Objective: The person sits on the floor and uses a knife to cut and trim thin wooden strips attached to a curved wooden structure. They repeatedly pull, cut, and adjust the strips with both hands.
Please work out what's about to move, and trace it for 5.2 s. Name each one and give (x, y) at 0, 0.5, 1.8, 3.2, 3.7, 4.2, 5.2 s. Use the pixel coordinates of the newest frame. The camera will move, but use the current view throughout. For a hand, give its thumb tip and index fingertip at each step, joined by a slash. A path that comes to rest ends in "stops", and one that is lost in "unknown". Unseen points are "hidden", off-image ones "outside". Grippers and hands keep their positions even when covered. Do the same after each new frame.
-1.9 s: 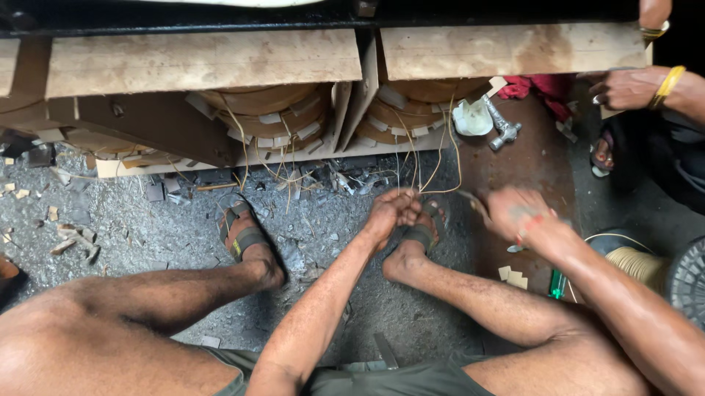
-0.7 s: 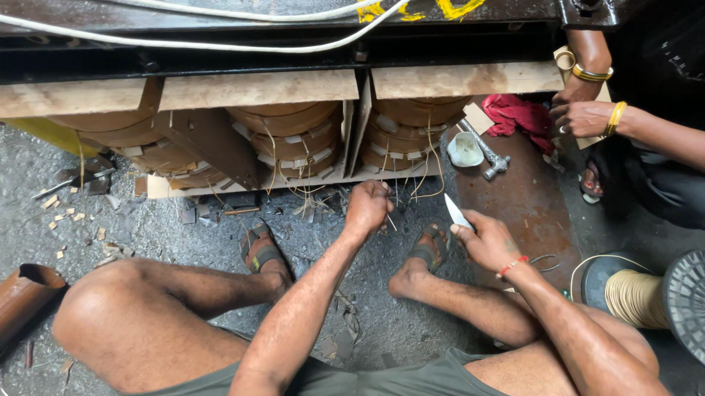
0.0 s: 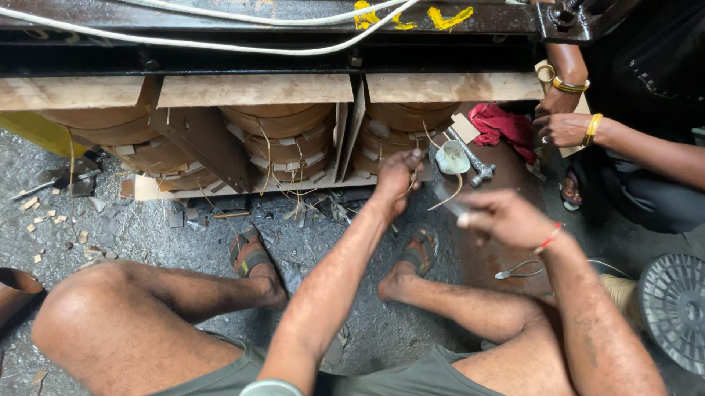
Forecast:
steel knife: (460, 209) (443, 174) (448, 184) (439, 237) (448, 211) (445, 226) (440, 237)
long paper-wrapped wire strip: (458, 181) (458, 181) (458, 181) (458, 181) (437, 195) (435, 190) (443, 199)
thin paper-wrapped wire strip: (419, 160) (417, 178) (429, 200) (417, 201) (420, 194) stops
thin paper-wrapped wire strip: (380, 216) (380, 216) (380, 216) (380, 216) (390, 234) (393, 207) (379, 224)
left hand: (417, 150)/(422, 155) (417, 188)/(418, 174) (432, 239)/(439, 244) (422, 243)/(427, 247) (402, 181)/(401, 178) (413, 170)/(417, 177) (374, 207)/(369, 216)
right hand: (461, 220)/(452, 203) (453, 197)/(439, 172) (438, 205)/(436, 189) (449, 253)/(436, 238) (434, 222)/(430, 222) (430, 206)/(432, 209) (427, 225)/(425, 219)

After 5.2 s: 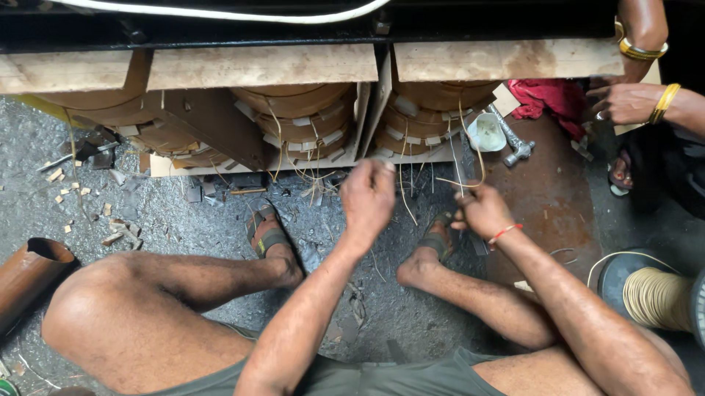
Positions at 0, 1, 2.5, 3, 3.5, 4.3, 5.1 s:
steel knife: (471, 209) (423, 206) (426, 149) (423, 150) (424, 186) (424, 243) (424, 279)
thin paper-wrapped wire strip: (403, 192) (411, 178) (400, 171) (406, 166) (403, 165) (407, 180) (400, 188)
left hand: (399, 173)/(393, 183) (404, 153)/(411, 163) (405, 149)/(411, 135) (404, 154)/(410, 156) (400, 195)/(404, 197) (398, 247)/(405, 250) (386, 222)/(388, 213)
right hand: (457, 195)/(455, 188) (412, 196)/(411, 199) (431, 156)/(426, 146) (428, 159)/(425, 146) (421, 185)/(417, 168) (416, 250)/(418, 247) (438, 292)/(431, 276)

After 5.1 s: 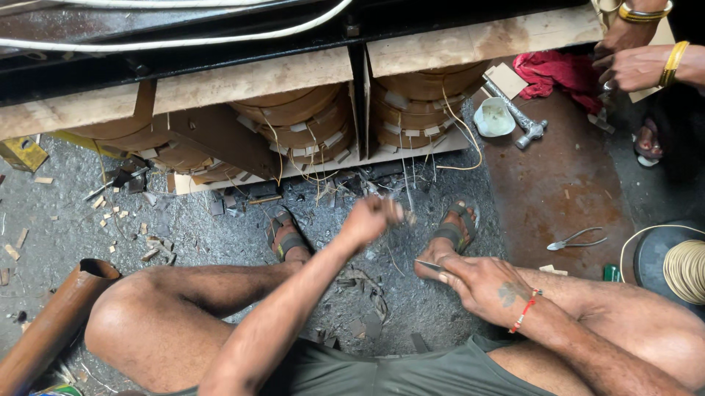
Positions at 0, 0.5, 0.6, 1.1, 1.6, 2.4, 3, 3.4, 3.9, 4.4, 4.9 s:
steel knife: (434, 267) (431, 271) (432, 268) (432, 264) (520, 119) (455, 167) (455, 200) (455, 221) (465, 115) (455, 114) (469, 124)
long paper-wrapped wire strip: (474, 143) (474, 143) (474, 143) (458, 129) (428, 142) (429, 147) (459, 124) (433, 166) (434, 147) (435, 145) (436, 135)
thin paper-wrapped wire strip: (405, 181) (404, 171) (405, 160) (417, 168) stops
left hand: (395, 216)/(397, 207) (401, 149)/(408, 162) (411, 190)/(402, 210) (478, 154)/(476, 157) (423, 189)/(433, 200) (437, 81)/(446, 80) (438, 79)/(441, 91) (444, 92)/(453, 102) (440, 115)/(446, 108) (441, 118)/(454, 99) (438, 135)/(446, 125)
right hand: (449, 280)/(441, 264) (442, 282)/(446, 277) (445, 281)/(445, 270) (444, 273)/(443, 267) (498, 113)/(494, 110) (431, 172)/(426, 175) (465, 163)/(460, 169) (428, 218)/(430, 217) (475, 129)/(479, 123) (466, 123)/(471, 108) (470, 135)/(471, 121)

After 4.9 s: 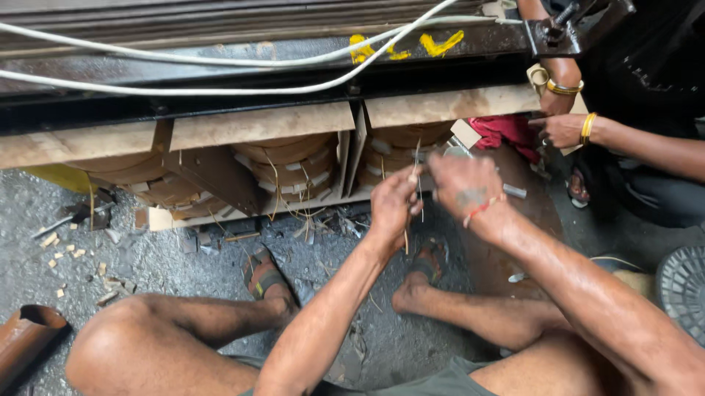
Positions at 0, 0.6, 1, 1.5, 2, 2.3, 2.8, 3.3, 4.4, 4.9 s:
steel knife: (441, 173) (420, 224) (411, 296) (432, 257) (436, 237) (432, 233) (460, 230) (447, 233) (425, 284) (346, 350)
long paper-wrapped wire strip: (413, 181) (406, 196) (412, 204) (411, 201) (406, 192) (411, 201) (434, 194) (421, 195) (436, 200) (429, 197)
left hand: (415, 181)/(421, 173) (401, 228)/(406, 236) (394, 298)/(394, 305) (415, 215)/(414, 230) (381, 169)/(391, 175) (409, 146)/(417, 154) (380, 152)/(381, 158) (404, 145)/(411, 154) (369, 242)/(357, 250) (422, 130)/(423, 151)
right hand: (442, 182)/(443, 170) (427, 237)/(423, 220) (408, 306)/(410, 296) (442, 271)/(442, 263) (416, 228)/(406, 236) (411, 224)/(406, 227) (440, 221)/(435, 224) (428, 222)/(424, 225) (417, 271)/(409, 275) (348, 377)/(345, 378)

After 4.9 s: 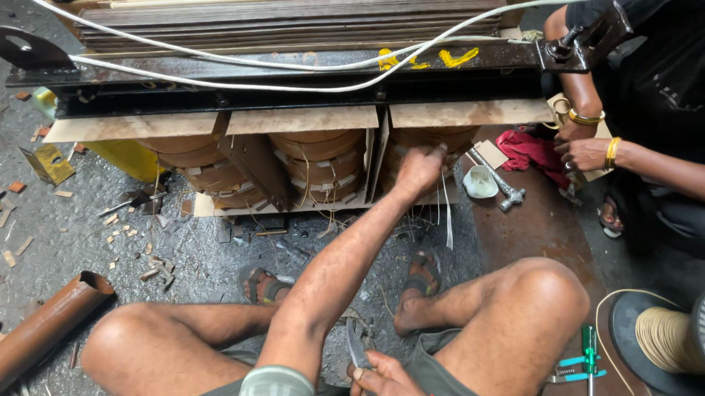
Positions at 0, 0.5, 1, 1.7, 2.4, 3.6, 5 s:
steel knife: (357, 346) (372, 341) (369, 266) (338, 247) (338, 239) (329, 185) (310, 226)
long paper-wrapped wire strip: (447, 204) (428, 200) stops
long paper-wrapped wire strip: (307, 171) (307, 171) (295, 183) (317, 204) (317, 206) (310, 210) (303, 215)
left hand: (445, 142)/(446, 163) (297, 190)/(292, 194) (294, 211)/(297, 215) (302, 191)/(311, 200) (313, 156)/(318, 159) (310, 180)/(318, 175) (298, 249)/(305, 257)
right hand: (356, 371)/(353, 373) (375, 360)/(364, 360) (364, 271)/(355, 271) (325, 247)/(324, 249) (326, 251)/(325, 246) (328, 178)/(328, 171) (323, 244)/(315, 231)

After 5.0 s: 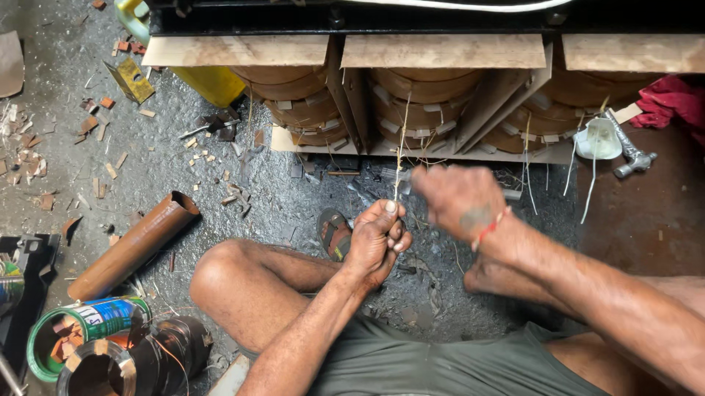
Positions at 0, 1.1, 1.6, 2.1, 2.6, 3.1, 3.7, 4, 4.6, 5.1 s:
steel knife: (412, 181) (423, 263) (427, 255) (421, 262) (435, 242) (439, 237) (473, 143) (459, 161) (478, 153) (471, 135)
long paper-wrapped wire strip: (399, 165) (385, 161) (389, 173) (382, 179) (408, 47) (415, 63) (424, 87) stops
short paper-wrapped wire strip: hidden (441, 124) (441, 124) (441, 124) (441, 124) (436, 132) (426, 140) (436, 145) (450, 141) (444, 142)
left hand: (391, 203)/(398, 212) (406, 114)/(406, 131) (356, 210)/(351, 208) (397, 122)/(395, 139) (360, 108)/(397, 100) (438, 147)/(434, 155) (406, 128)/(401, 126) (440, 117)/(446, 129) (439, 126)/(451, 125) (444, 120)/(449, 128)
right hand: (424, 203)/(418, 188) (438, 276)/(435, 261) (444, 267)/(440, 254) (436, 276)/(432, 259) (450, 256)/(447, 243) (450, 250)/(447, 237) (479, 153)/(480, 148) (442, 159)/(442, 161) (451, 161)/(453, 161) (471, 144)/(488, 142)

